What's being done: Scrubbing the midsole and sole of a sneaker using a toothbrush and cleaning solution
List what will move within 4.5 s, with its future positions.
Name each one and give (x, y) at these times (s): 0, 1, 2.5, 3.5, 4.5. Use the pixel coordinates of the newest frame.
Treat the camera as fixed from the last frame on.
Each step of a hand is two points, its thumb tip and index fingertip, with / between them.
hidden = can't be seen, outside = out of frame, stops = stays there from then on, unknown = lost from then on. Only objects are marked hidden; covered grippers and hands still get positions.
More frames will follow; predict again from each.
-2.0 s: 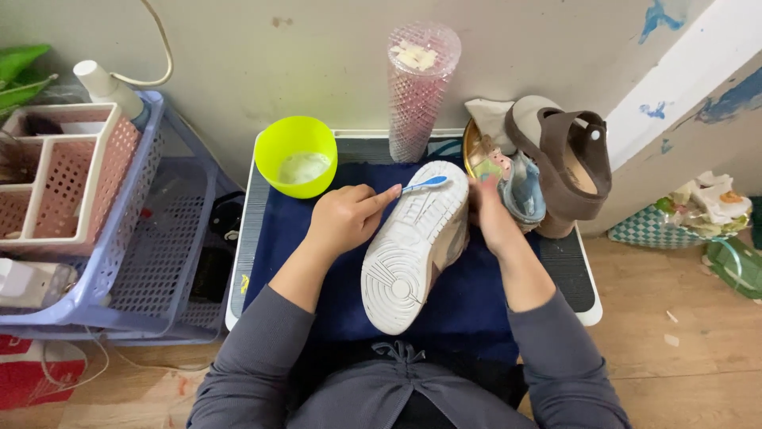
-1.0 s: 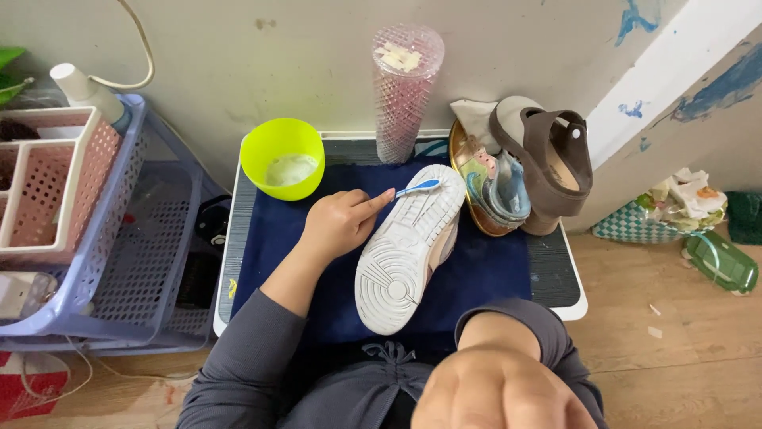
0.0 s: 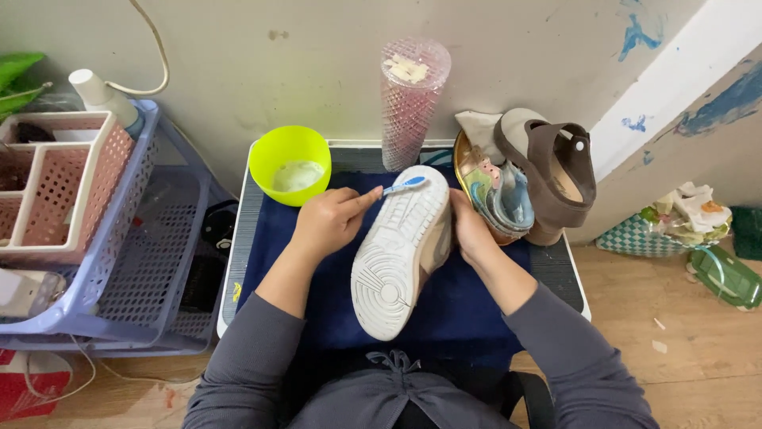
blue and white toothbrush: (388, 191) (397, 188) (395, 221) (405, 217) (377, 188)
left hand: (361, 206)/(380, 191) (366, 206)/(386, 190) (366, 219)/(385, 215) (373, 217)/(391, 209) (358, 203)/(370, 192)
right hand: (447, 188)/(442, 184) (442, 184)/(430, 189) stops

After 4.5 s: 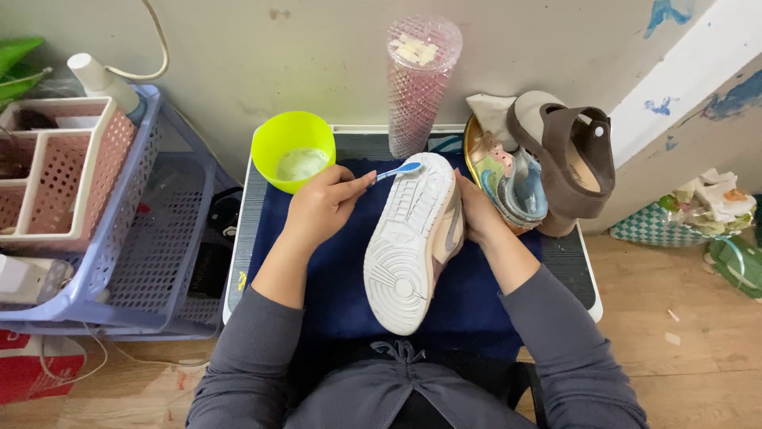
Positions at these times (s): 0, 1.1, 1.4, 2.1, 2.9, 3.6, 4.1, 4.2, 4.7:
blue and white toothbrush: (383, 175) (410, 216) (420, 217) (398, 197) (385, 213) (363, 193) (361, 198) (363, 221) (363, 205)
left hand: (363, 191)/(376, 180) (380, 213)/(397, 207) (387, 214)/(407, 208) (367, 204)/(383, 195) (360, 212)/(367, 205) (341, 208)/(352, 199) (342, 214)/(349, 204) (341, 224)/(351, 214) (344, 218)/(353, 206)
right hand: (452, 167)/(435, 182) (456, 171)/(445, 171) stops

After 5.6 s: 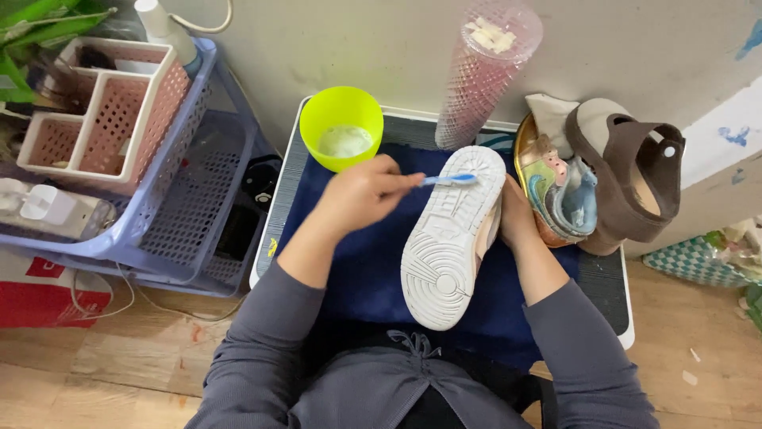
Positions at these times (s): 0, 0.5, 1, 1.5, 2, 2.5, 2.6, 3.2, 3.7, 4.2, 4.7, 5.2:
blue and white toothbrush: (435, 180) (458, 202) (431, 175) (432, 175) (450, 174) (464, 171) (447, 152) (450, 165) (439, 214) (410, 196) (407, 200) (412, 207)
left hand: (410, 192)/(421, 181) (428, 205)/(439, 197) (403, 185)/(415, 177) (402, 183)/(418, 174) (407, 186)/(435, 174) (421, 183)/(447, 168) (415, 177)/(439, 161) (414, 180)/(436, 169) (411, 206)/(425, 203) (385, 201)/(397, 194) (387, 208)/(398, 199) (383, 212)/(395, 202)

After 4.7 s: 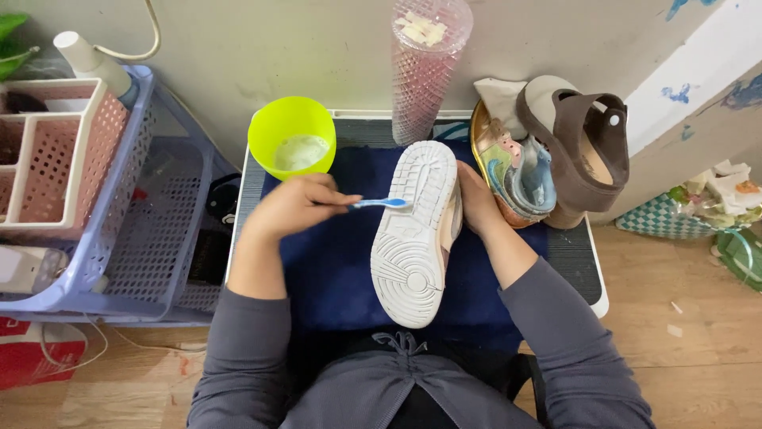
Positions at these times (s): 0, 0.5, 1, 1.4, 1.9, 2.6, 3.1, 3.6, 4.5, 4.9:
blue and white toothbrush: (368, 203) (374, 209) (362, 204) (386, 212) (403, 196) (402, 179) (415, 210) (405, 158) (408, 149) (427, 182)
left hand: (349, 214)/(358, 203) (346, 218)/(356, 207) (345, 215)/(355, 203) (363, 217)/(375, 209) (370, 187)/(387, 188) (371, 188)/(387, 185) (384, 199)/(399, 198) (379, 179)/(393, 171) (378, 172)/(397, 158) (387, 189)/(408, 183)

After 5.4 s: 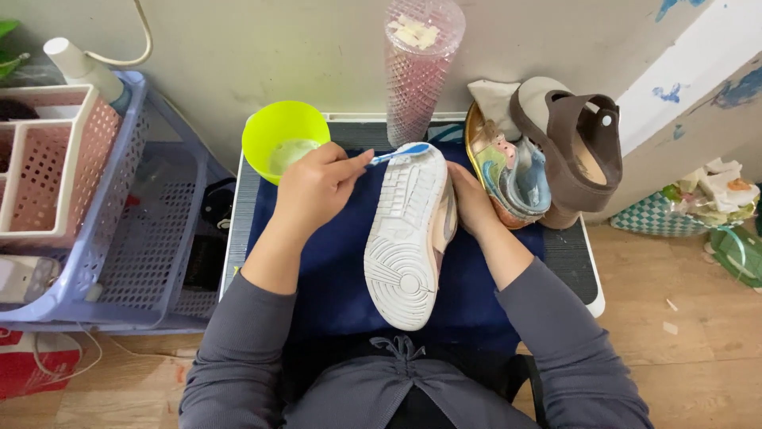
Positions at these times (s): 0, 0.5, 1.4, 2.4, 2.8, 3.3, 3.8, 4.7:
blue and white toothbrush: (388, 156) (380, 178) (361, 178) (365, 184) (361, 178) (365, 203) (366, 190) (396, 191)
left hand: (363, 170)/(373, 161) (356, 180)/(363, 172) (339, 191)/(347, 179) (340, 198)/(354, 182) (336, 190)/(349, 174) (341, 207)/(352, 194) (344, 206)/(354, 192) (370, 198)/(378, 189)

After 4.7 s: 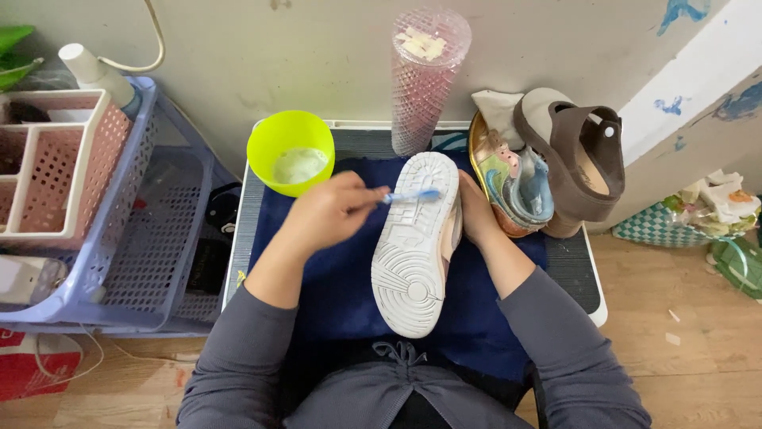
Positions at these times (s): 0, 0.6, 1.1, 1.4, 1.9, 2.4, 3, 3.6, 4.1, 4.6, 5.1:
blue and white toothbrush: (401, 197) (394, 175) (389, 163) (385, 163) (384, 168) (387, 174) (375, 171) (390, 182) (419, 187) (429, 180) (402, 172)
left hand: (375, 204)/(383, 195) (370, 187)/(381, 177) (368, 184)/(379, 171) (365, 182)/(376, 170) (363, 184)/(373, 173) (366, 186)/(374, 176) (359, 187)/(364, 179) (371, 196)/(380, 186) (387, 197)/(403, 181) (394, 194)/(409, 174) (379, 192)/(392, 178)

